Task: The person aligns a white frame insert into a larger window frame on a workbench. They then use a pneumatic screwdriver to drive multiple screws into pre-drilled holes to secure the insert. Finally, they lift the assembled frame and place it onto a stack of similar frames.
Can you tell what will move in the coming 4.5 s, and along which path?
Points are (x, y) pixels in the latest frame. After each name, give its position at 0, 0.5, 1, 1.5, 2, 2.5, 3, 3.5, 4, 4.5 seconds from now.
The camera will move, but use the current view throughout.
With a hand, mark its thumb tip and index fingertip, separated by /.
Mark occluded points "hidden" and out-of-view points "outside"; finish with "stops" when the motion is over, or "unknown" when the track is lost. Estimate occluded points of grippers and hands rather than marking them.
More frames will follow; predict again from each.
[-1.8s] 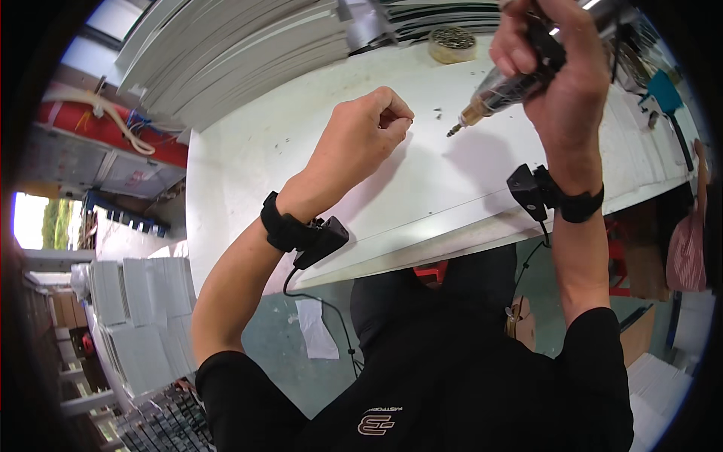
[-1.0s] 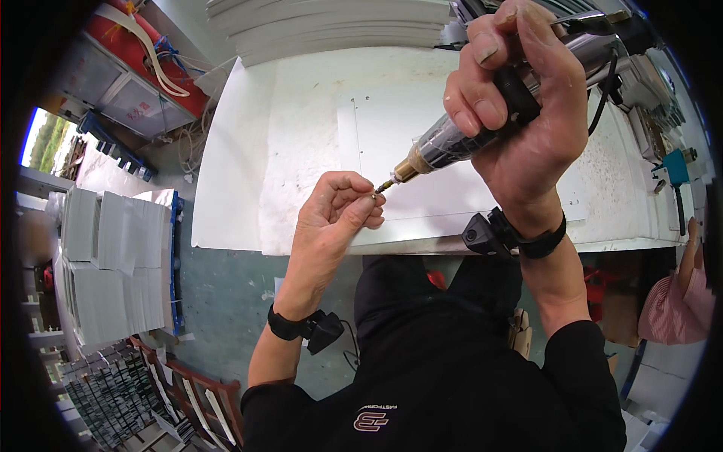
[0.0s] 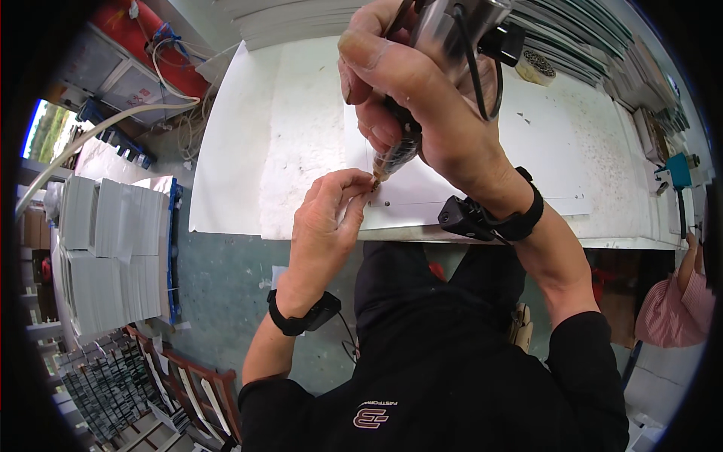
silver pneumatic screwdriver: (427, 79) (381, 90) (323, 94) (628, 95) (636, 121) (619, 114) (558, 86) (465, 39) (373, 25) (350, 32)
small metal screw: hidden hidden hidden hidden (495, 112) (430, 152) (399, 171) (375, 148) (366, 125) (356, 120)
left hand: (364, 195)/(359, 178) (375, 231)/(371, 200) (373, 228)/(370, 204) (483, 132)/(486, 116) (508, 114)/(505, 109) (439, 152)/(433, 147) (397, 167)/(389, 154) (372, 148)/(367, 136) (347, 139)/(353, 113) (336, 136)/(344, 115)
right hand: (352, 41)/(355, 59) (286, 107)/(305, 109) (237, 157)/(273, 137) (635, 41)/(621, 54) (645, 89)/(630, 87) (655, 88)/(631, 68) (602, 33)/(561, 13) outside outside/(326, 6) (293, 17)/(314, 36)

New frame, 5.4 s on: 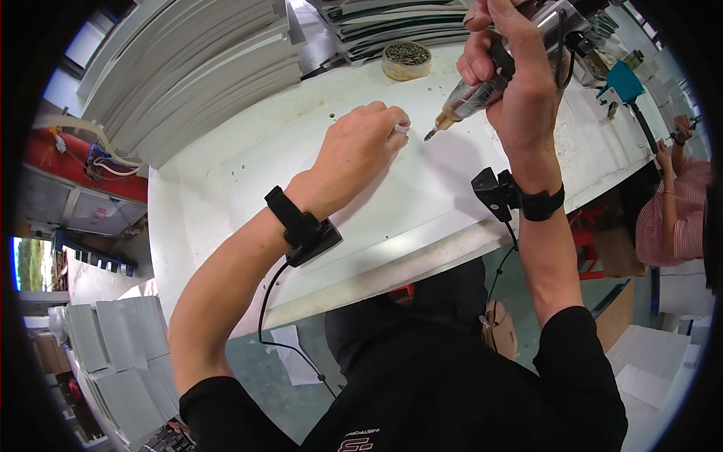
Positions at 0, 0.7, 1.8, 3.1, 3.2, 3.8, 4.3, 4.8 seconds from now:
silver pneumatic screwdriver: (508, 62) (473, 84) (339, 114) (172, 130) (172, 131) (160, 142) outside (529, 48)
white frame panel with insert: (361, 181) (361, 181) (361, 181) (361, 181) (361, 181) (361, 181) (354, 176) (337, 170)
small metal screw: (403, 127) (333, 194) (278, 235) (231, 180) (231, 180) (219, 173) stops
left hand: (402, 139)/(402, 126) (328, 189)/(325, 183) (280, 233)/(279, 223) (228, 192)/(229, 174) (227, 192)/(228, 174) (238, 214)/(229, 187) (305, 283)/(289, 228) (374, 72)/(372, 61)
right hand: outside/(493, 20) outside/(475, 6) outside/(305, 18) (128, 123)/(142, 128) (127, 126)/(141, 130) (120, 147)/(140, 146) outside (519, 9)/(507, 22)

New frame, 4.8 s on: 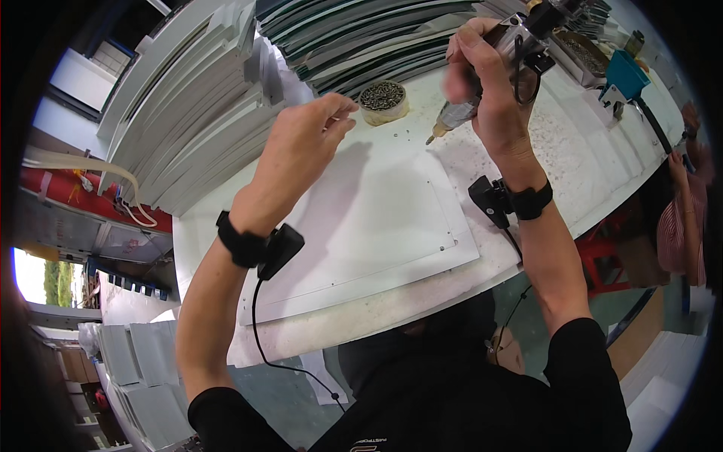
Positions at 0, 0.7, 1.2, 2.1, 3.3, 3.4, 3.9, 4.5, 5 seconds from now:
silver pneumatic screwdriver: (491, 77) (498, 76) (484, 96) (411, 180) (318, 239) (292, 260) (272, 273) (256, 267) (436, 134)
small metal screw: hidden hidden (369, 177) (356, 239) (353, 245) (356, 247) (368, 253) (336, 283) (336, 282)
left hand: (349, 126)/(349, 111) (377, 97)/(376, 92) (368, 178)/(368, 173) (340, 258)/(341, 257) (327, 271)/(333, 268) (328, 274)/(333, 270) (336, 282)/(337, 269) (342, 300)/(336, 276) (354, 213)/(352, 198)
right hand: (470, 32)/(464, 50) (478, 27)/(478, 43) (470, 25)/(470, 52) (421, 74)/(405, 125) (275, 137)/(278, 172) (230, 190)/(260, 206) (220, 258)/(237, 259) (229, 307)/(249, 290) (406, 38)/(407, 83)

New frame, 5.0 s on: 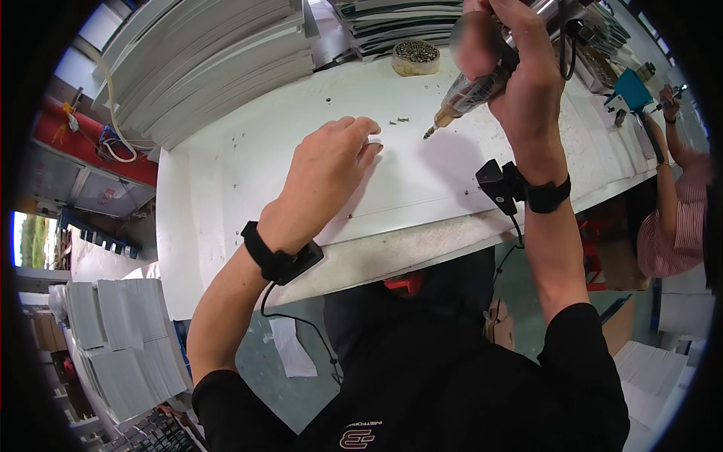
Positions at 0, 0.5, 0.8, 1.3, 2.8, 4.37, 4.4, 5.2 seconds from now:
silver pneumatic screwdriver: (505, 62) (516, 72) (515, 78) (474, 61) (412, 32) (303, 31) (303, 30) (531, 68)
small metal screw: (392, 122) (396, 120) (376, 130) (344, 148) (346, 140) (327, 105) stops
left hand: (373, 151)/(373, 136) (377, 134)/(374, 129) (363, 137)/(361, 131) (337, 150)/(337, 144) (334, 140)/(341, 139) (324, 147)/(330, 115) (324, 147)/(331, 115) (396, 128)/(396, 118)
right hand: outside/(489, 19) (513, 22)/(497, 38) (527, 27)/(504, 32) outside/(472, 15) outside (258, 19)/(276, 35) (260, 19)/(277, 35) (533, 16)/(517, 40)

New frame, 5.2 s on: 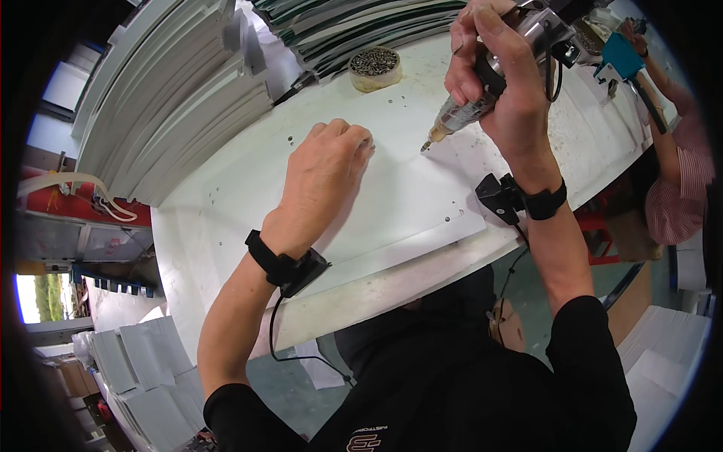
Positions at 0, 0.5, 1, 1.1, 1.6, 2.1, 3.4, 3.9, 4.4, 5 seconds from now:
silver pneumatic screwdriver: (497, 73) (530, 94) (536, 103) (535, 102) (522, 111) (530, 124) (558, 135) (561, 116) (543, 105) (537, 110)
small metal screw: (371, 145) (376, 150) (396, 180) (398, 185) (397, 190) (452, 197) stops
small metal screw: hidden hidden hidden hidden hidden hidden (385, 175) (385, 174) (414, 192) (411, 190)
left hand: (366, 153)/(364, 142) (364, 159)/(362, 152) (389, 189)/(380, 178) (388, 190)/(381, 179) (390, 194)/(383, 181) (438, 202)/(440, 189) (375, 186)/(373, 169) (377, 180)/(372, 175) (412, 195)/(402, 190) (407, 192)/(397, 181)
right hand: (489, 3)/(474, 38) (552, 18)/(518, 41) (589, 9)/(548, 37) (586, 16)/(543, 45) (567, 32)/(523, 53) (490, 37)/(494, 82) (479, 79)/(489, 92) (551, 27)/(534, 59) (582, 30)/(551, 63) (572, 32)/(536, 68)

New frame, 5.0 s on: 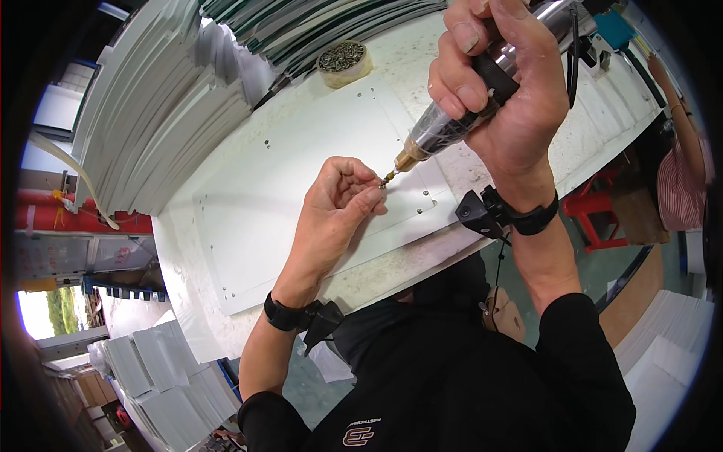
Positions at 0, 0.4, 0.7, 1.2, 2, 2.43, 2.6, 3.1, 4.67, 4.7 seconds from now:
silver pneumatic screwdriver: (488, 85) (465, 59) (422, 46) (403, 51) (369, 61) (461, 23) (464, 19) (469, 21) (468, 28) (467, 27)
small metal screw: (382, 184) (380, 165) (395, 140) stops
left hand: (378, 186)/(369, 176) (375, 165)/(369, 156) (384, 145)/(383, 133) (380, 153)/(383, 140) (401, 219)/(430, 195) (337, 85)/(336, 77) (343, 58)/(342, 53) (347, 61)/(344, 58) (362, 126)/(359, 116) (363, 126)/(360, 116)
right hand: outside/(482, 37) outside/(458, 0) outside/(366, 5) (328, 4)/(356, 25) (299, 56)/(337, 67) outside outside outside outside outside

